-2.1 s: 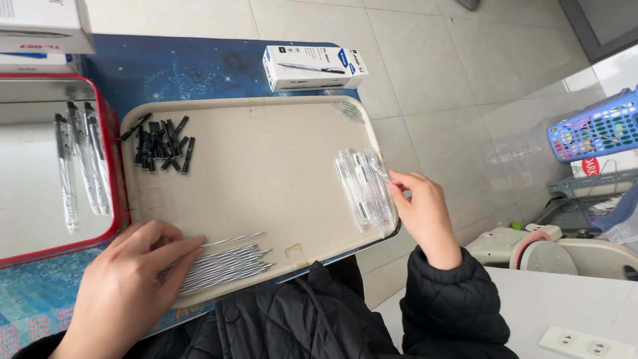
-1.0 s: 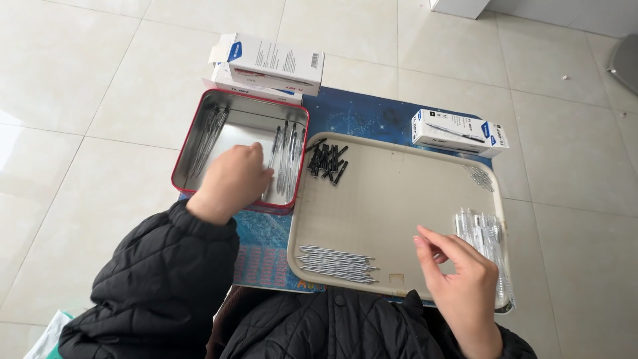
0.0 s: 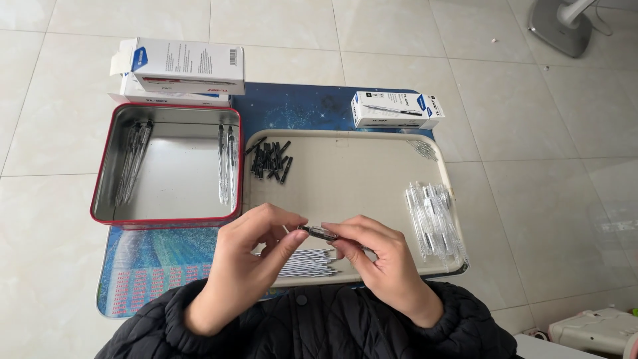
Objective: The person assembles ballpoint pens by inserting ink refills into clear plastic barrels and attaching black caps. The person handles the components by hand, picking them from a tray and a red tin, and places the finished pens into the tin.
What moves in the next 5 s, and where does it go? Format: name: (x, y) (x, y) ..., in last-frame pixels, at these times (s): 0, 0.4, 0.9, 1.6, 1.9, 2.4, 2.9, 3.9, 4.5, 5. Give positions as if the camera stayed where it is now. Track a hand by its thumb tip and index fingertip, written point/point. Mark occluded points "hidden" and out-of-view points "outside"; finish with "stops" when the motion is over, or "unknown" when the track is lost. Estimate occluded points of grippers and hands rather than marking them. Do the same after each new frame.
clear ballpoint pen body: (329, 236) (332, 237) (333, 238) (354, 216) (366, 203) (310, 212) (343, 204) (429, 192) (406, 227) (402, 230)
black pen clicker: (307, 229) (309, 231) (296, 231) (285, 149) hidden hidden hidden hidden hidden hidden
thin ink refill: hidden hidden hidden hidden hidden hidden (320, 207) (306, 222) (296, 244) hidden
left hand: (302, 232)/(301, 231) (302, 235)/(301, 233) (283, 219)/(267, 245) (258, 176)/(274, 178) (318, 209)/(335, 205) (308, 234)/(312, 229) (302, 226)/(303, 209) (274, 238)/(275, 242) (254, 263)/(274, 242) (149, 179)/(134, 188)
right hand: (337, 242)/(323, 225) (335, 243)/(328, 228) (332, 242)/(328, 229) (358, 220)/(352, 214) (355, 208)/(345, 217) (318, 227)/(308, 228) (339, 205)/(335, 194) (432, 181)/(434, 174) (396, 217)/(404, 203) (399, 220)/(407, 204)

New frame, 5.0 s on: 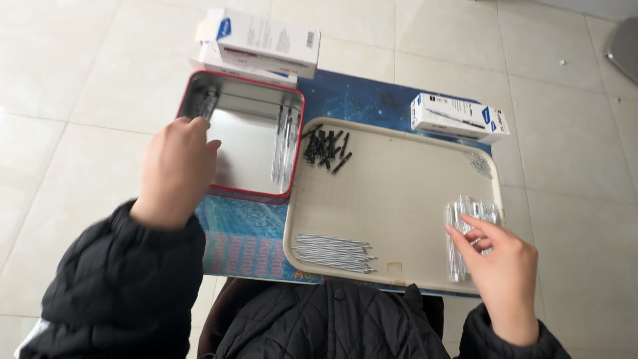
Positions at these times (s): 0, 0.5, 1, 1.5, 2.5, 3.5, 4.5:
clear ballpoint pen body: (206, 112) (263, 107) (404, 235) (409, 247) (394, 247) (405, 231) (477, 206)
black pen clicker: hidden hidden (411, 217) (371, 224) (369, 236) (327, 153) (328, 172)
thin ink refill: hidden hidden hidden hidden hidden (382, 228) (364, 212)
left hand: (214, 147)/(200, 152) (248, 145)/(248, 136) (401, 255)/(387, 239) (373, 229)/(368, 220) (363, 239)/(358, 235) (303, 183)/(322, 178) (337, 218)/(339, 214)
right hand: (450, 234)/(462, 219) (413, 238)/(411, 227) (413, 237)/(398, 221) (388, 250)/(387, 225) (391, 251)/(393, 235) (408, 233)/(398, 225) (485, 210)/(472, 186)

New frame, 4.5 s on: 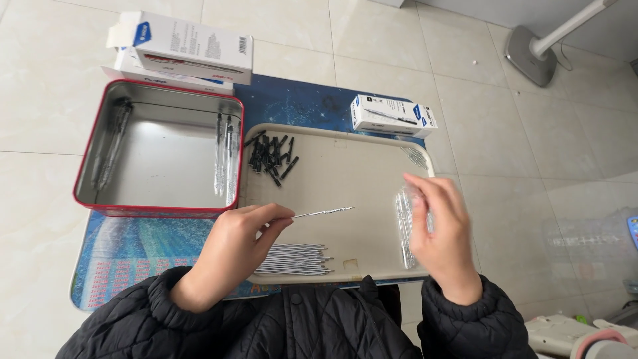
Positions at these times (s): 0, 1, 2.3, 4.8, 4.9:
clear ballpoint pen body: (414, 194) (429, 160) hidden hidden hidden
thin ink refill: (314, 213) (305, 221) (346, 234) stops
right hand: (420, 197)/(408, 177) (413, 168)/(419, 169) (507, 224)/(496, 214) (324, 162)/(325, 163) (333, 164)/(333, 166)

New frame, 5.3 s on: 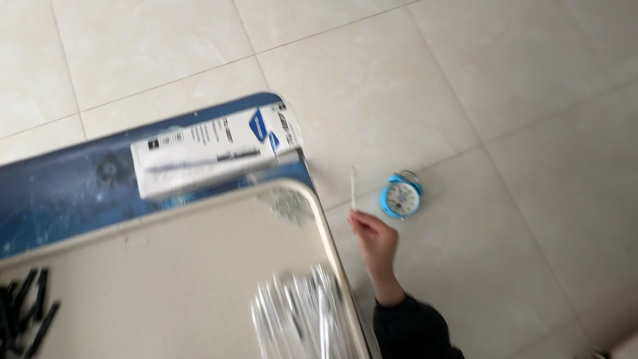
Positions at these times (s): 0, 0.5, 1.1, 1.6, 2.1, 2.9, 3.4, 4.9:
blue folding table: (70, 319) (70, 319) (70, 319) (70, 319) (135, 302) (155, 299) (179, 275) outside
clear ballpoint pen body: (354, 191) outside outside outside hidden hidden hidden hidden
right hand: (351, 222)/(353, 214) outside outside outside outside/(412, 345) (424, 356)/(402, 340) (429, 355)/(418, 334) outside

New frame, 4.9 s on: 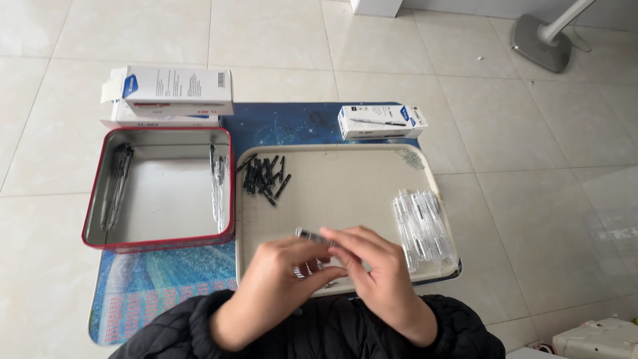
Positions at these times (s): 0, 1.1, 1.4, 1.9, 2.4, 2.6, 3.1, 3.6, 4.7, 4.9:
clear ballpoint pen body: (329, 243) (327, 237) (346, 228) (335, 229) (357, 221) (367, 239) (392, 233) (411, 150) (406, 222) hidden
black pen clicker: (305, 234) (301, 231) (247, 195) (286, 178) stops
thin ink refill: hidden hidden hidden (312, 235) (292, 234) (294, 239) (285, 234) (291, 254) hidden hidden
left hand: (336, 270)/(326, 260) (288, 224)/(282, 232) (252, 203)/(248, 210) (305, 217)/(301, 215) (288, 239)/(292, 235) (294, 240)/(296, 238) (265, 240)/(276, 245) (290, 257)/(287, 257) (293, 259)/(292, 259) (217, 231)/(233, 209)
right hand: (331, 252)/(322, 229) (328, 242)/(326, 231) (344, 236)/(342, 225) (344, 228)/(332, 237) (361, 224)/(353, 224) (355, 238)/(350, 215) (385, 231)/(373, 225) (405, 161)/(413, 166) (402, 227)/(415, 221) (392, 230)/(397, 220)

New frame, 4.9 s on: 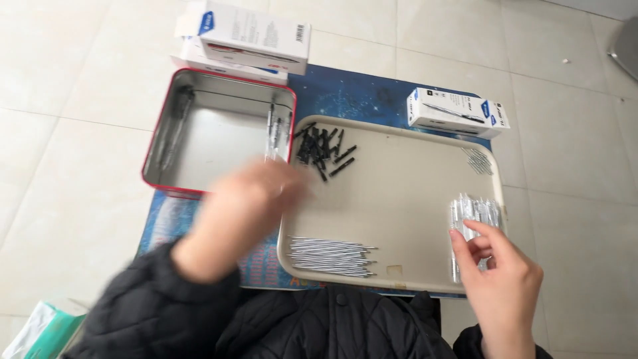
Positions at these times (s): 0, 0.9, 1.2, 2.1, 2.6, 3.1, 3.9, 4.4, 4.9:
clear ballpoint pen body: (174, 130) (349, 212) (398, 244) (407, 242) (410, 234) (405, 228) (404, 212) (420, 210) (429, 210)
black pen clicker: hidden (303, 193) (359, 237) (372, 232) (350, 213) (303, 167) (308, 172) stops
thin ink refill: hidden hidden hidden hidden hidden (384, 227) (389, 215) (403, 211) (379, 217)
left hand: (273, 196)/(292, 176) (343, 212)/(333, 190) (389, 244)/(391, 252) (361, 234)/(363, 230) (320, 202)/(321, 208) (288, 205)/(310, 185) (358, 235)/(359, 233) (351, 222)/(352, 208) (338, 223)/(348, 223)
right hand: (455, 235)/(463, 227) (418, 259)/(430, 238) (390, 248)/(390, 222) (386, 249)/(392, 232) (396, 243)/(401, 229) (400, 237)/(394, 227) (402, 235)/(435, 205) (405, 209)/(403, 201) (426, 205)/(422, 198)

